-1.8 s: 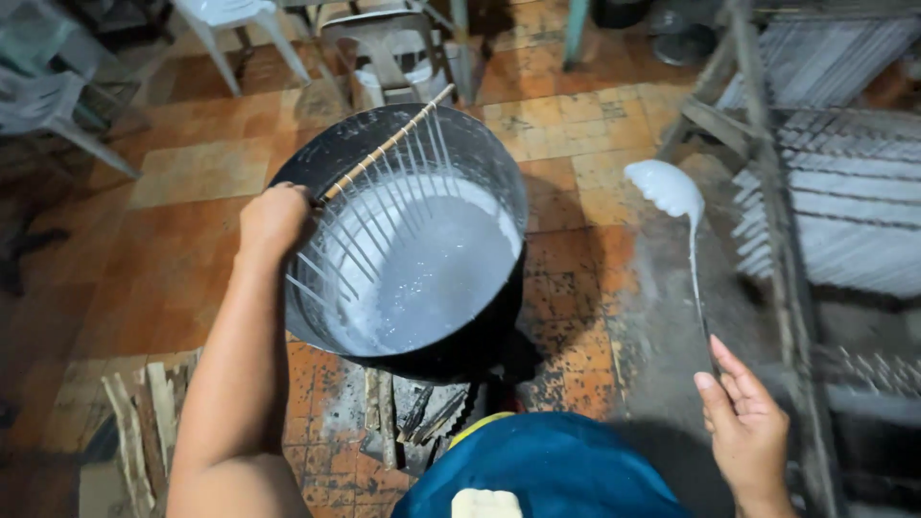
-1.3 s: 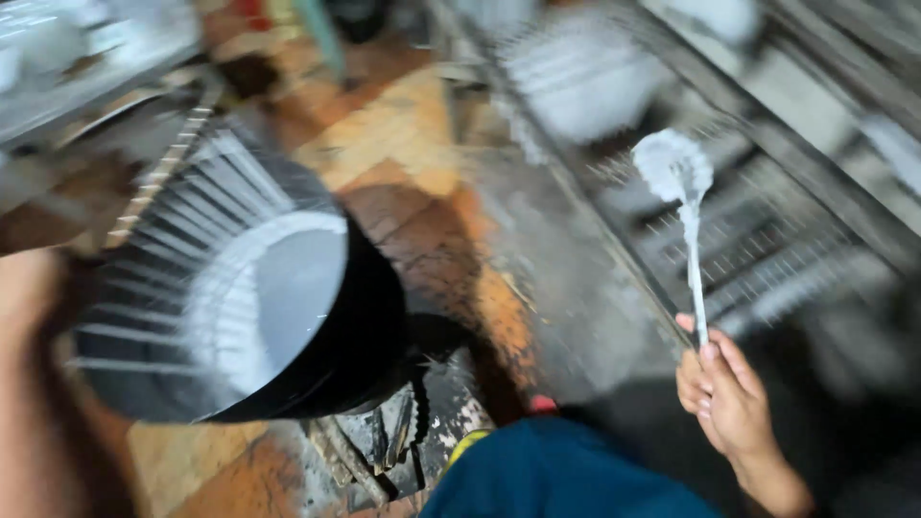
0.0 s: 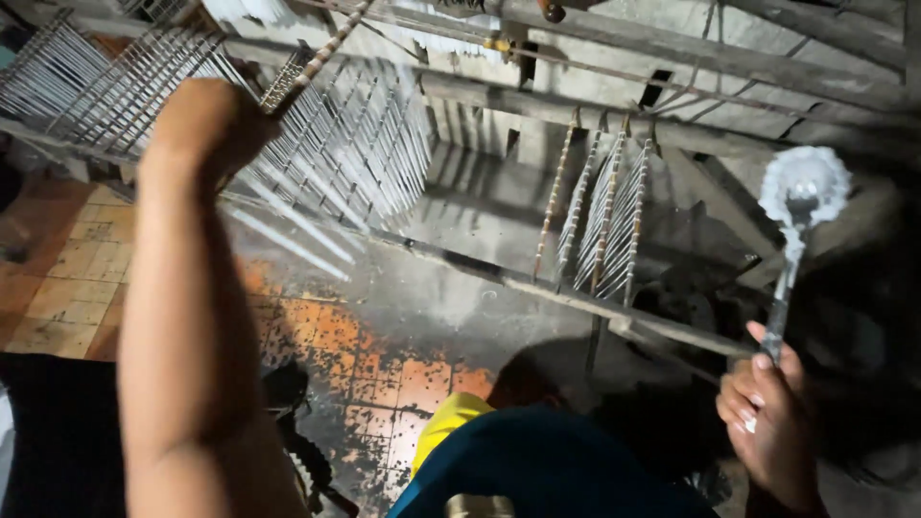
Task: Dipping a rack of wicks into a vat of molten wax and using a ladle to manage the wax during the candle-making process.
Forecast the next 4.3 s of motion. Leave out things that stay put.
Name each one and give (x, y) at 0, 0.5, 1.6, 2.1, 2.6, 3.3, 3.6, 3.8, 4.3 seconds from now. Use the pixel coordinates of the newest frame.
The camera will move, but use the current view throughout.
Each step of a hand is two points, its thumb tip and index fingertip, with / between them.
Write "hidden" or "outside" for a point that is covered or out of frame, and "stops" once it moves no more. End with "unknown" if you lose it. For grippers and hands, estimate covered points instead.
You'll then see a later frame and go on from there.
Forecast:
wooden rod with wicks: (319, 60) (415, 37) (420, 126) (422, 125) (420, 135) (415, 155) stops
wax-coated metal ladle: (790, 259) (845, 254) (728, 205) (725, 235) (723, 193) (758, 220) (775, 233) (787, 242) (890, 307)
left hand: (271, 135)/(254, 135) (373, 77)/(365, 79) (404, 178)/(400, 183) (411, 179)/(407, 183) (418, 183)/(399, 185) (337, 208)/(322, 215) (369, 221)/(353, 228) (411, 234)/(406, 240) (544, 269)/(524, 277)
right hand: (758, 359)/(751, 327) (764, 386)/(799, 351) (669, 297)/(681, 307) (673, 305)/(686, 309) (669, 310)/(684, 309) (700, 273)/(686, 247) (735, 299)/(717, 271) (756, 328)/(745, 300) (794, 390)/(808, 362)

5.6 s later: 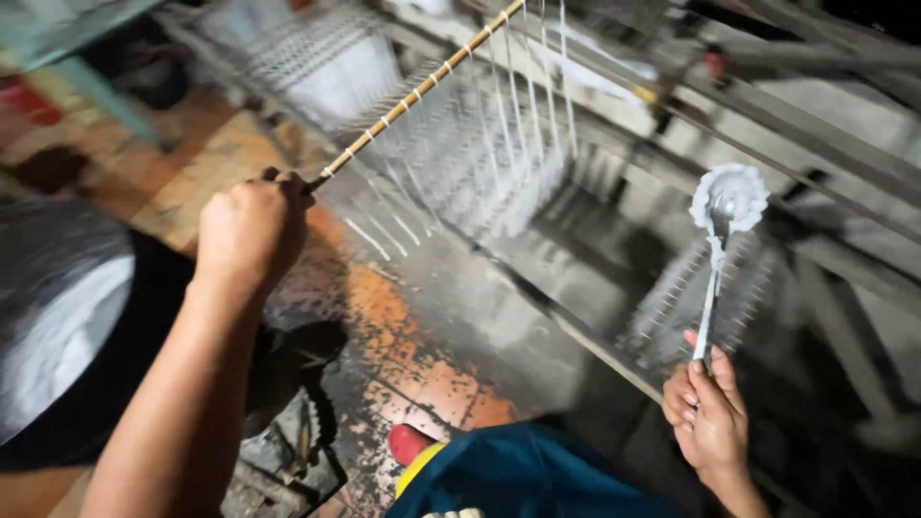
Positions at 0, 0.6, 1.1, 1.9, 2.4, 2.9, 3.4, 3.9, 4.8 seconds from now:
wooden rod with wicks: (403, 104) outside outside outside outside outside outside outside outside
wax-coated metal ladle: (715, 266) (356, 183) (246, 136) outside outside outside outside (112, 252) (103, 254)
left hand: (305, 200)/(289, 204) outside outside outside outside outside outside outside outside
right hand: (694, 365)/(687, 335) (383, 251)/(374, 234) (299, 163)/(290, 160) outside outside outside outside (92, 242)/(102, 238) (97, 238)/(96, 236)

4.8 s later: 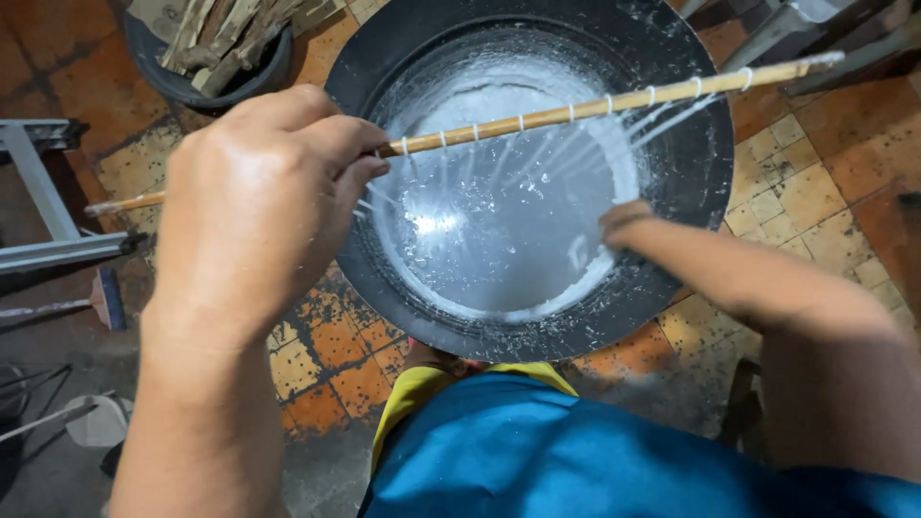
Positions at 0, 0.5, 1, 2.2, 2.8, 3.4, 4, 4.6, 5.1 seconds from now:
wooden rod with wicks: (468, 134) (471, 125) (446, 122) (476, 101) (534, 186) (518, 185) (511, 182) (518, 127) (539, 57)
wax-coated metal ladle: (590, 245) (542, 160) (542, 270) (428, 231) (544, 312) (556, 296) (559, 289) (696, 261) (797, 208)
left hand: (372, 166)/(370, 142) (378, 163)/(370, 139) (386, 143)/(379, 126) (468, 109)/(465, 103) (491, 198)/(488, 192) (492, 196)/(492, 196) (485, 196)/(487, 196) (484, 134)/(476, 126) (492, 76)/(485, 68)
right hand: (613, 250)/(624, 244) (577, 186)/(563, 174) (562, 264)/(553, 266) (467, 267)/(443, 246) (591, 380)/(573, 360) (606, 375)/(589, 343) (602, 378)/(593, 338) (651, 364)/(645, 335) (698, 281)/(702, 260)

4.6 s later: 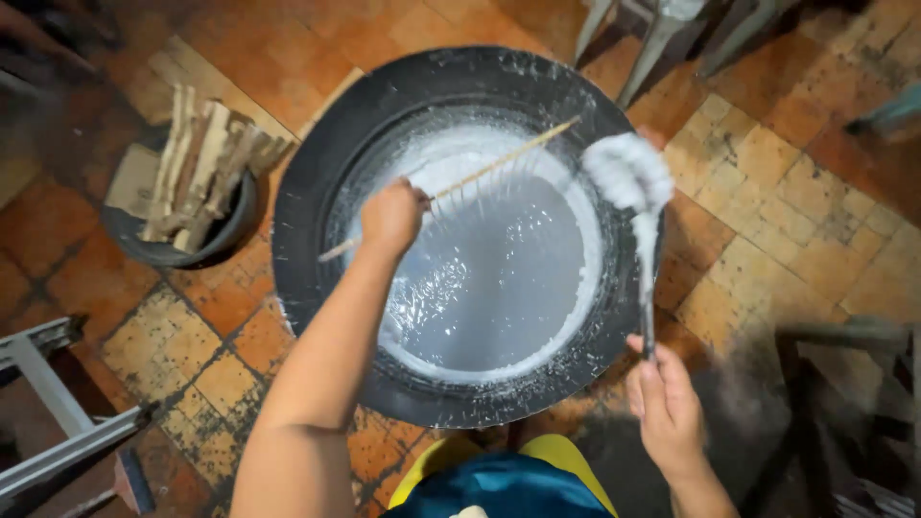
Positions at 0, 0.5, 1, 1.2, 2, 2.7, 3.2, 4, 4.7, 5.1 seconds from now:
wooden rod with wicks: (453, 189) (439, 127) (484, 247) (476, 242) (462, 224) (368, 86) (393, 159) (381, 172) (383, 181) (418, 187)
wax-coated metal ladle: (646, 252) (715, 174) (703, 178) (716, 174) (706, 182) (595, 246) (555, 263) (533, 290) (533, 295) (431, 322)
left hand: (425, 204)/(417, 200) (405, 156)/(397, 152) (462, 263)/(462, 260) (460, 257)/(459, 256) (443, 239)/(443, 237) (353, 111)/(343, 99) (355, 183)/(356, 182) (341, 202)/(340, 203) (352, 201)/(350, 200) (390, 205)/(387, 207)
right hand: (645, 364)/(631, 338) (661, 269)/(657, 248) (654, 272)/(651, 251) (655, 276)/(656, 257) (645, 277)/(648, 258) (642, 278)/(626, 260) (569, 255)/(569, 255) (555, 291)/(557, 295) (562, 309)/(561, 311) (461, 337)/(460, 347)

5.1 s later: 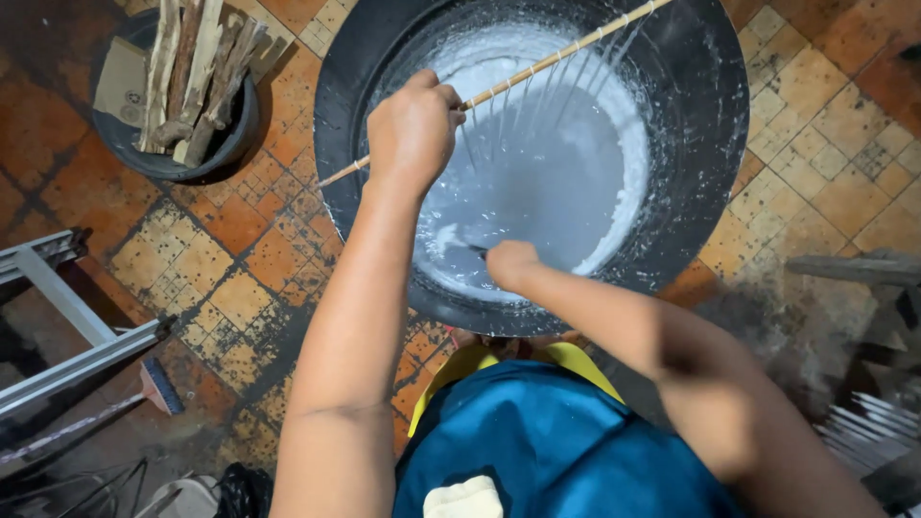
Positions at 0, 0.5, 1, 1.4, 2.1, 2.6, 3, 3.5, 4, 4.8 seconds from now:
wooden rod with wicks: (489, 94) (547, 147) (514, 168) (510, 164) outside outside (501, 59) (520, 161) (514, 156) outside
wax-coated metal ladle: (472, 248) (564, 272) (577, 264) (571, 255) (615, 249) (636, 244) (680, 201) (654, 168) (659, 173) (686, 181)
left hand: (457, 113)/(452, 116) (509, 176)/(503, 171) (498, 181)/(499, 180) (496, 176)/(496, 178) outside outside (459, 77)/(452, 74) (503, 173)/(499, 174) (499, 170)/(500, 169) (442, 35)/(443, 34)
right hand: (504, 263)/(500, 274) (617, 314)/(593, 294) (634, 313)/(604, 287) (632, 303)/(603, 281) (668, 315)/(664, 272) (680, 316)/(680, 289) (690, 286)/(702, 268) (658, 238)/(673, 223) (654, 235)/(672, 221) (741, 231)/(721, 207)

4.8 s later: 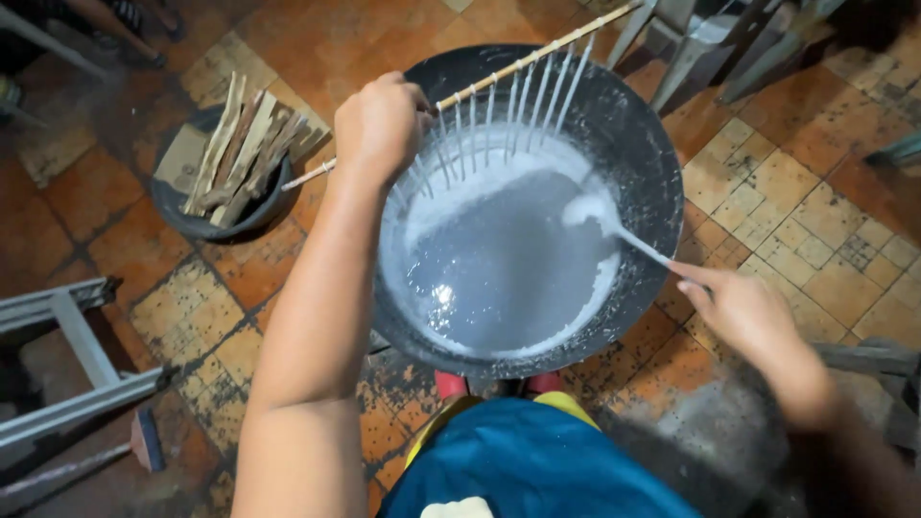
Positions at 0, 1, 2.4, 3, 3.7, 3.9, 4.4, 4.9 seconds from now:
wooden rod with wicks: (458, 96) (438, 148) (429, 165) (477, 171) (497, 235) (493, 240) (498, 207) (458, 46)
wax-coated metal ladle: (636, 243) (540, 191) (494, 290) (520, 302) (556, 311) (552, 314) (583, 304) (662, 231)
left hand: (427, 120)/(429, 120) (402, 179)/(396, 179) (407, 178)/(405, 182) (444, 183)/(438, 190) (486, 249)/(485, 251) (485, 251)/(484, 253) (478, 218)/(477, 219) (427, 61)/(419, 58)
right hand: (684, 286)/(669, 267) (574, 210)/(564, 212) (514, 306)/(516, 316) (569, 335)/(543, 315) (604, 363)/(586, 342) (601, 365)/(583, 343) (634, 363)/(617, 336) (684, 322)/(671, 289)

